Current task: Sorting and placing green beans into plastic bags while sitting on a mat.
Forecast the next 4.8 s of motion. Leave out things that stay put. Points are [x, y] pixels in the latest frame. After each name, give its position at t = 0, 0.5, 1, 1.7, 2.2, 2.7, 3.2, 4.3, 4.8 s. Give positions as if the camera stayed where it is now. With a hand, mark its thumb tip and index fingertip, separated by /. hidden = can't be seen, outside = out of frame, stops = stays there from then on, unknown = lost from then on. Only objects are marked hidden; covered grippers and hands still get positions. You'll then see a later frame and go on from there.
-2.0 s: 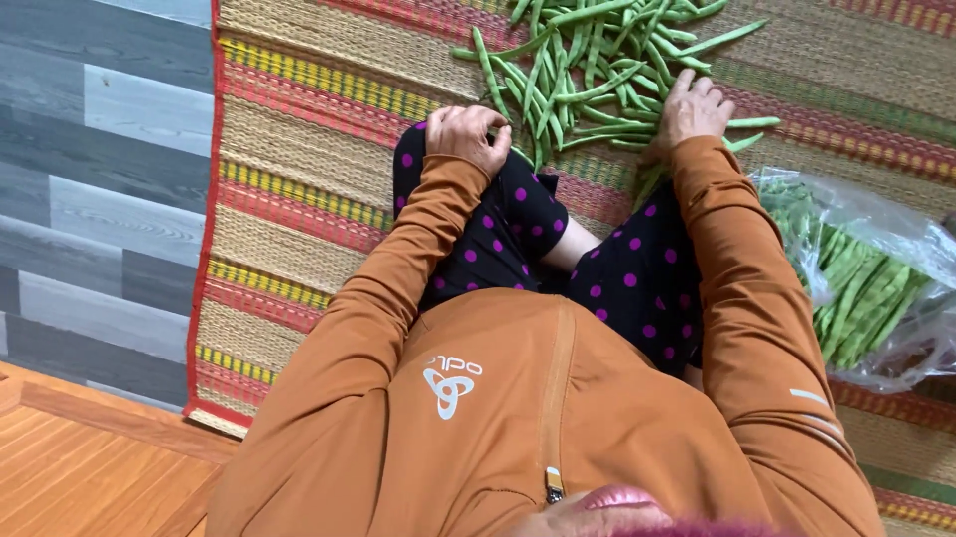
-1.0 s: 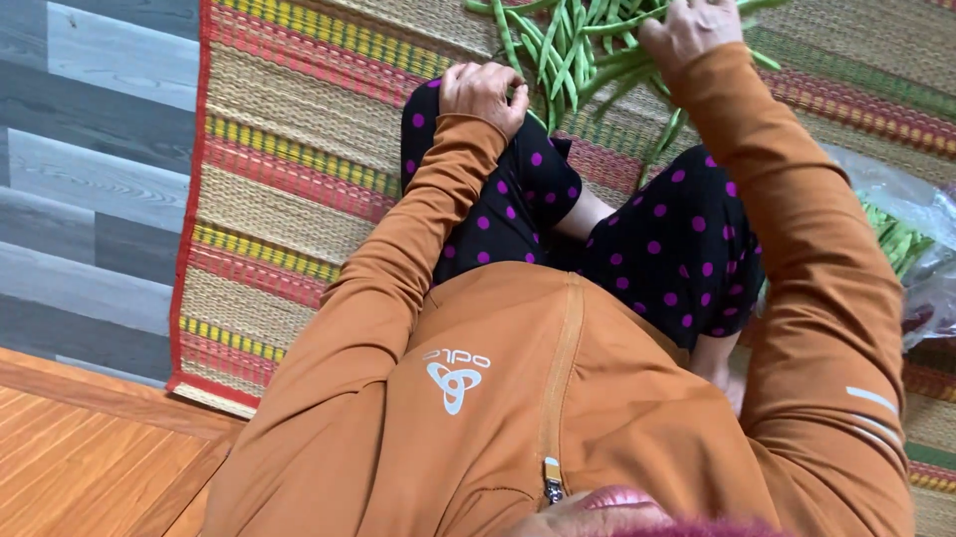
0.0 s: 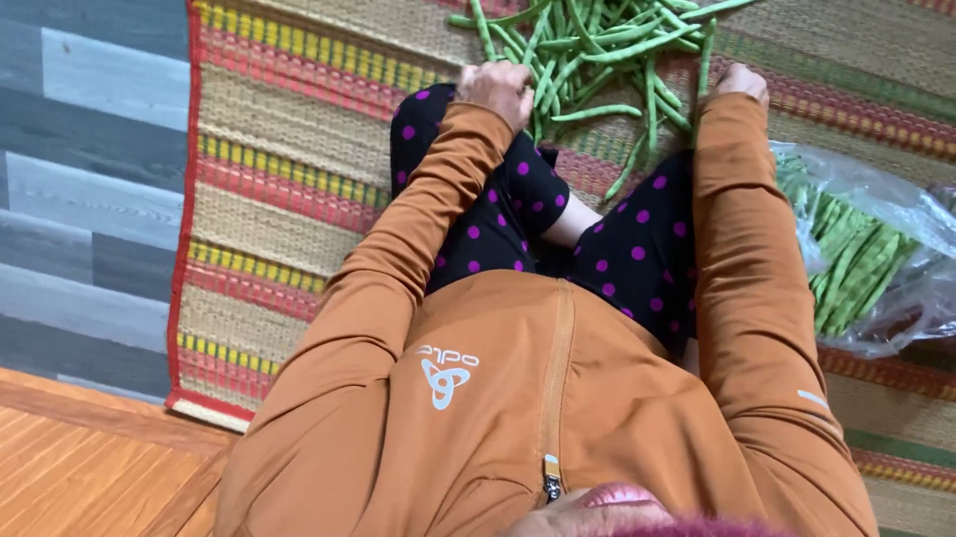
pile of loose green beans: [597, 52] [597, 52] [610, 17] [625, 52] stops
bunch of green beans: hidden hidden [570, 58] [577, 87] [572, 155] [568, 147] [574, 149] [619, 173] [646, 194]
left hand: [528, 87]/[526, 76] [639, 147]/[661, 107] [591, 89]/[594, 27] [591, 71]/[552, 57] [587, 150]/[571, 136] [569, 117]/[580, 98] [577, 121]/[592, 102] [653, 167]/[650, 137] [662, 219]/[665, 182]
right hand: [703, 102]/[725, 89] [676, 75]/[709, 74] [693, 85]/[701, 83] [684, 104]/[701, 87] [728, 92]/[714, 95] [633, 182]/[633, 161] [641, 159]/[646, 150] [763, 155]/[760, 165] [780, 154]/[788, 160]

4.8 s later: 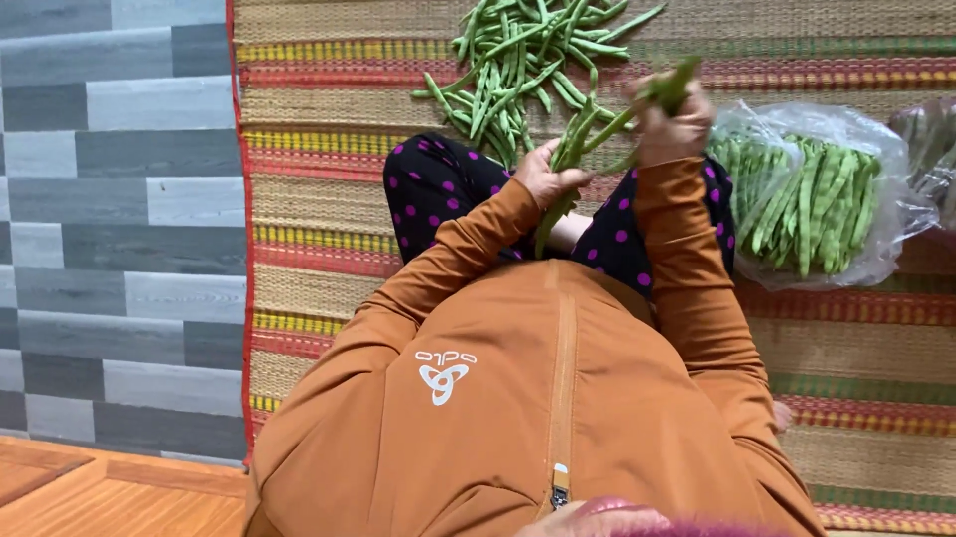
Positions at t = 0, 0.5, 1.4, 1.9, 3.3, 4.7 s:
bunch of green beans: [568, 161] [559, 146] [582, 130] [621, 122] [632, 109] [573, 169]
left hand: [586, 177]/[583, 148] [571, 169]/[579, 150] [573, 159]/[561, 126] [564, 160]/[557, 166] [556, 147]/[559, 147] [547, 139]/[549, 140]
right hand: [643, 83]/[649, 85] [594, 86]/[599, 80] [589, 108]/[597, 112] [609, 102]/[611, 101] [611, 84]/[623, 91] [545, 179]/[561, 162]

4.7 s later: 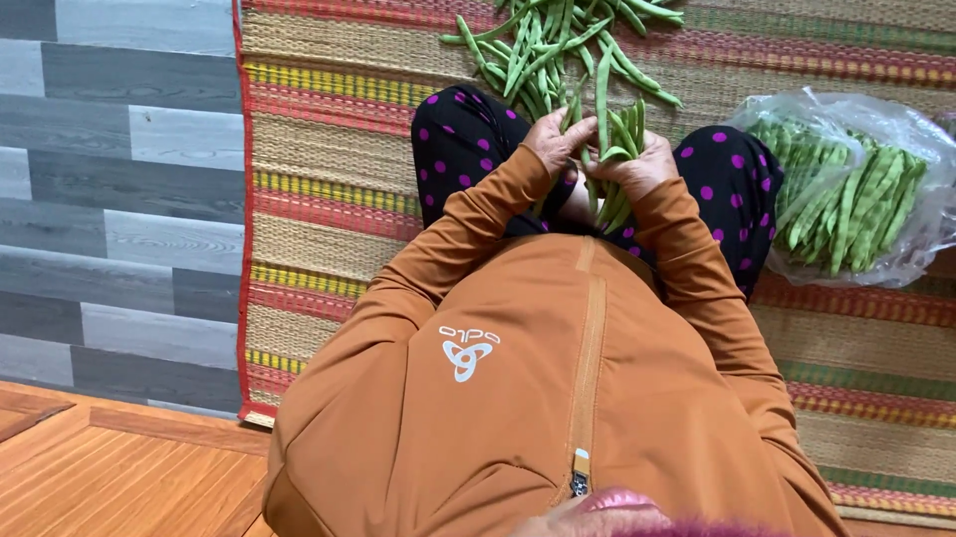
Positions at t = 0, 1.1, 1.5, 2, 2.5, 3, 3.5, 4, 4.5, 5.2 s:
bunch of green beans: [617, 157] [646, 156] [644, 157] [627, 154] [633, 153] [638, 142] [648, 150] [632, 176] [854, 201] outside
left hand: [593, 120]/[594, 120] [622, 122]/[624, 127] [609, 100]/[625, 117] [565, 64]/[593, 70] [575, 71]/[593, 65] [617, 117]/[600, 102] [635, 136]/[612, 102] [629, 160]/[623, 148] [688, 177]/[719, 115] [867, 138]/[850, 146]
right hand: [585, 164]/[606, 148] [618, 146]/[632, 133] [611, 156]/[618, 136] [599, 150]/[604, 134] [606, 150]/[617, 134] [615, 130]/[616, 127] [608, 139]/[625, 133] [571, 193]/[576, 145] [718, 200]/[731, 179] [852, 237]/[878, 221]

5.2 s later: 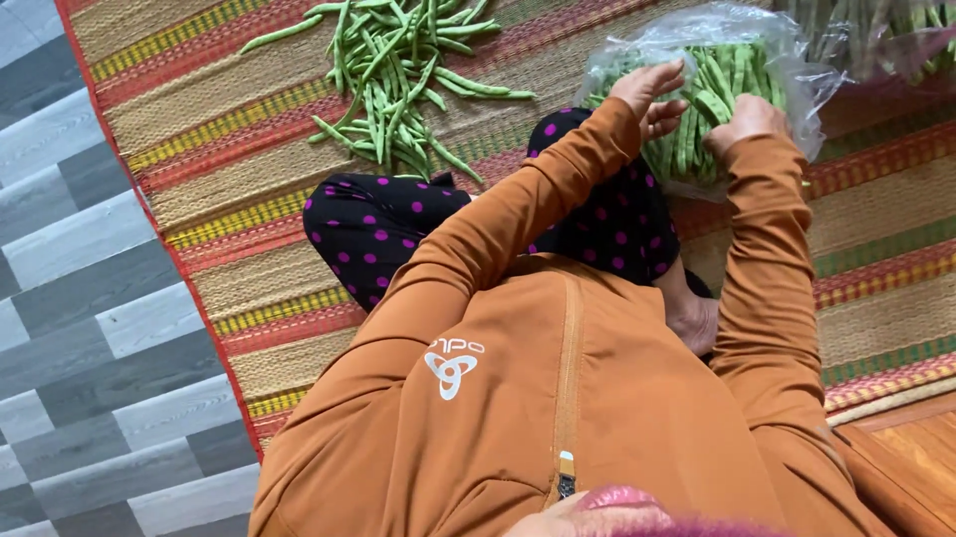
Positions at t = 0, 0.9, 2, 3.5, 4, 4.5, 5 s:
pile of loose green beans: [391, 78] [391, 78] [391, 78] [365, 66] [363, 71] [385, 82] [370, 99]
bunch of green beans: [735, 92] [735, 82] [756, 152] stops
left hand: [676, 62]/[677, 70] [664, 101]/[670, 99] [608, 159]/[617, 117] [425, 86]/[408, 76] [426, 67]/outside [413, 27]/[399, 28] [395, 42]/[374, 28]
right hand: [723, 145]/[740, 119] [716, 115]/[729, 109] [681, 103]/[745, 49] [495, 250]/[492, 242] [499, 229]/[498, 217] [513, 224]/[510, 212] [535, 224]/[534, 221]

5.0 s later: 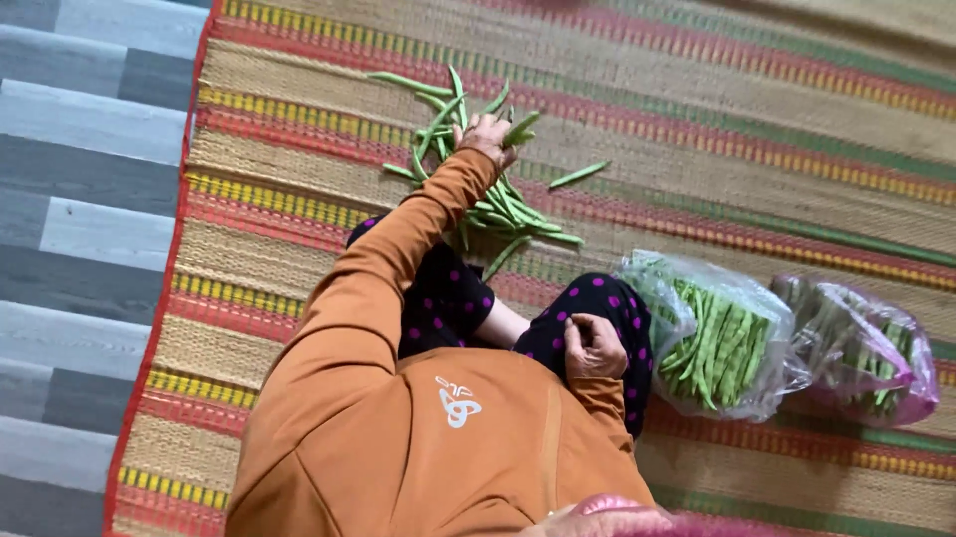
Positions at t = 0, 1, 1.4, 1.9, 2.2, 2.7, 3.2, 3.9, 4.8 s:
bunch of green beans: [500, 131] [539, 273] [530, 286] [526, 289] [527, 286] [529, 266] [527, 264] [524, 271] [621, 255]
left hand: [518, 151]/[507, 134] [543, 229]/[533, 230] [540, 245]/[537, 253] [549, 245]/[535, 256] [542, 248]/[542, 252] [552, 246]/[561, 254] [559, 263]/[561, 258] [555, 265]/[562, 266] [530, 211]/[549, 206]
right hand: [574, 321]/[575, 318] [559, 283]/[554, 299] [555, 251]/[553, 254] [597, 223]/[593, 221] [585, 239]/[590, 236] [557, 225]/[555, 207] [586, 222]/[590, 223] [631, 199]/[628, 201] [611, 226]/[615, 227]

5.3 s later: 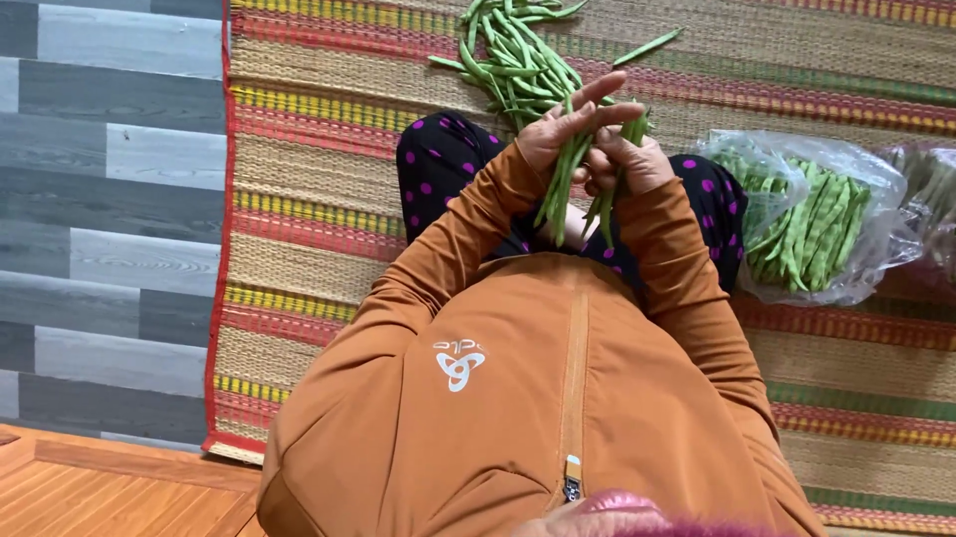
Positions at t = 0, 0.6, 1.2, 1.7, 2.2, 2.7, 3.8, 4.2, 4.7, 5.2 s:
bunch of green beans: [615, 161] [653, 153] [673, 151] [601, 169] [602, 188] [650, 178] [803, 239] [796, 215] [806, 208] [806, 208]
left hand: [588, 109]/[617, 76] [593, 147]/[595, 127] [566, 93]/[595, 88] [543, 103]/[589, 95] [595, 81]/[623, 76] [623, 183]/[638, 134] [641, 247]/[662, 245] [617, 235]/[634, 230] [598, 214]/[614, 205] [522, 137]/[515, 96]
right hand: [607, 133]/[600, 143] [643, 114]/[651, 122] [647, 116]/[654, 124] [578, 163]/[587, 162] [574, 187]/[577, 176] [636, 168]/[645, 152] [797, 266]/[796, 273] [793, 228]/[808, 234] [798, 204]/[845, 217] [791, 179]/[823, 156]

